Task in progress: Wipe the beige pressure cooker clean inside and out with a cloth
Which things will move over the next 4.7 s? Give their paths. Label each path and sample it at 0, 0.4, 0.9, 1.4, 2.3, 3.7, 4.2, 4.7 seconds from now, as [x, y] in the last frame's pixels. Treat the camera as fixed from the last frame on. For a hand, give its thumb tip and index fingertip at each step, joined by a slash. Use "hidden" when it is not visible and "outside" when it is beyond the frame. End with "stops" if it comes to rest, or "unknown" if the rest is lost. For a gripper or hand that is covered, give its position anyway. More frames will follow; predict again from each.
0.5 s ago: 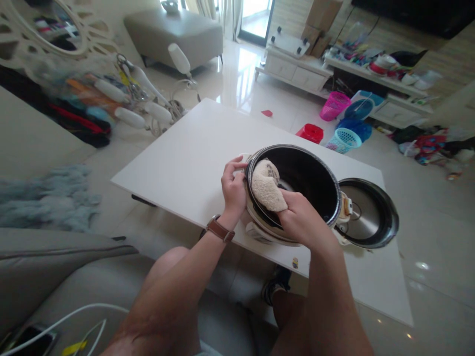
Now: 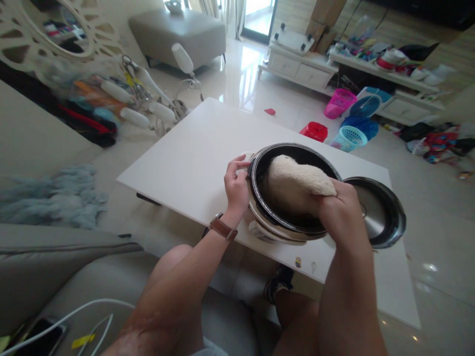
beige patterned cloth: [297, 184] [266, 181] [289, 197] [270, 178] [292, 177] [268, 176] [288, 198] [271, 175]
right hand: [314, 193]/[304, 194] [271, 198]/[258, 196] [307, 207]/[299, 210] [272, 194]/[260, 190] [299, 187]/[292, 187] [268, 196]/[257, 184] [303, 210]/[300, 214] [276, 189]/[264, 183]

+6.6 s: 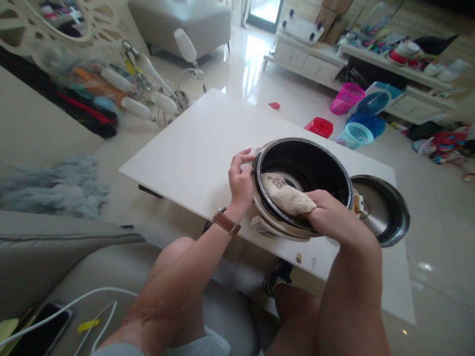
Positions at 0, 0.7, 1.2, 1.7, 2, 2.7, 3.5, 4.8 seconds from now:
beige patterned cloth: [286, 195] [277, 173] [295, 192] [277, 171] [279, 189] [277, 171] [299, 177] [277, 172]
right hand: [301, 211]/[301, 218] [273, 193]/[266, 192] [305, 207]/[304, 215] [277, 193]/[268, 200] [287, 210]/[284, 217] [280, 189]/[270, 191] [306, 186]/[301, 187] [283, 188]/[273, 189]

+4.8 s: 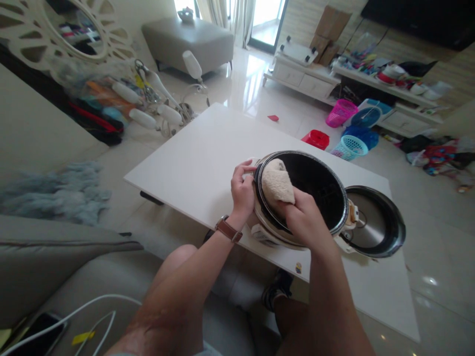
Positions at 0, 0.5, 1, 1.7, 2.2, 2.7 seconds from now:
beige patterned cloth: [278, 183] [304, 199] [336, 182] outside hidden hidden
left hand: [250, 176]/[257, 171] [251, 176]/[257, 171] [246, 172]/[249, 167] [313, 274]/[332, 308] unknown
right hand: [283, 198]/[273, 199] [317, 205]/[315, 201] [363, 190]/[371, 167] outside unknown

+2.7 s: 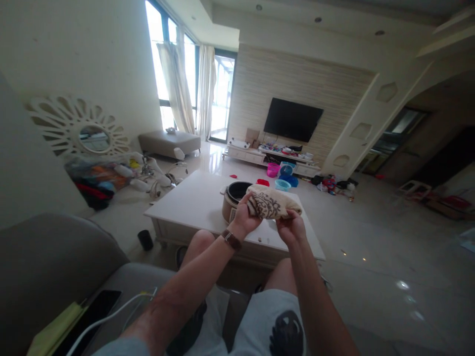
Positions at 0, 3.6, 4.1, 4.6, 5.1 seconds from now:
beige patterned cloth: [272, 204] [256, 199] stops
left hand: [254, 193]/[262, 191] [250, 203]/[253, 204] unknown
right hand: [284, 211]/[286, 203] [266, 201]/[265, 204] stops

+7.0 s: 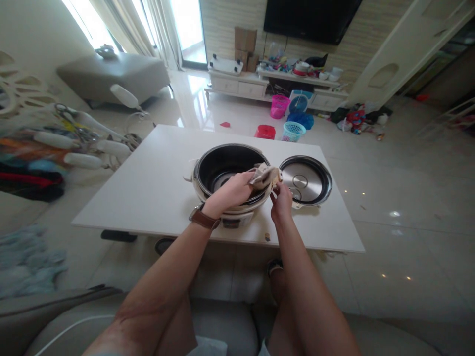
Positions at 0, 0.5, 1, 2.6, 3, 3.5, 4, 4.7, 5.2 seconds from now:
beige patterned cloth: [264, 177] [259, 181] [251, 172] [253, 181] [248, 172] [256, 182] [246, 170] [252, 184] [262, 173]
left hand: [252, 183]/[261, 182] [245, 192]/[253, 193] [240, 179]/[250, 178] [241, 195]/[250, 191] [238, 178]/[249, 171] [242, 193]/[251, 193] [238, 180]/[248, 173] [234, 191]/[244, 191] [255, 189]/[261, 184]

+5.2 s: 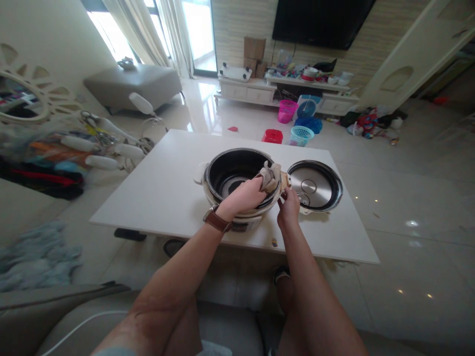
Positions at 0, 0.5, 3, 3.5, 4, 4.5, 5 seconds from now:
beige patterned cloth: [270, 178] hidden [271, 171] [256, 184] [259, 171] [253, 188] [269, 184]

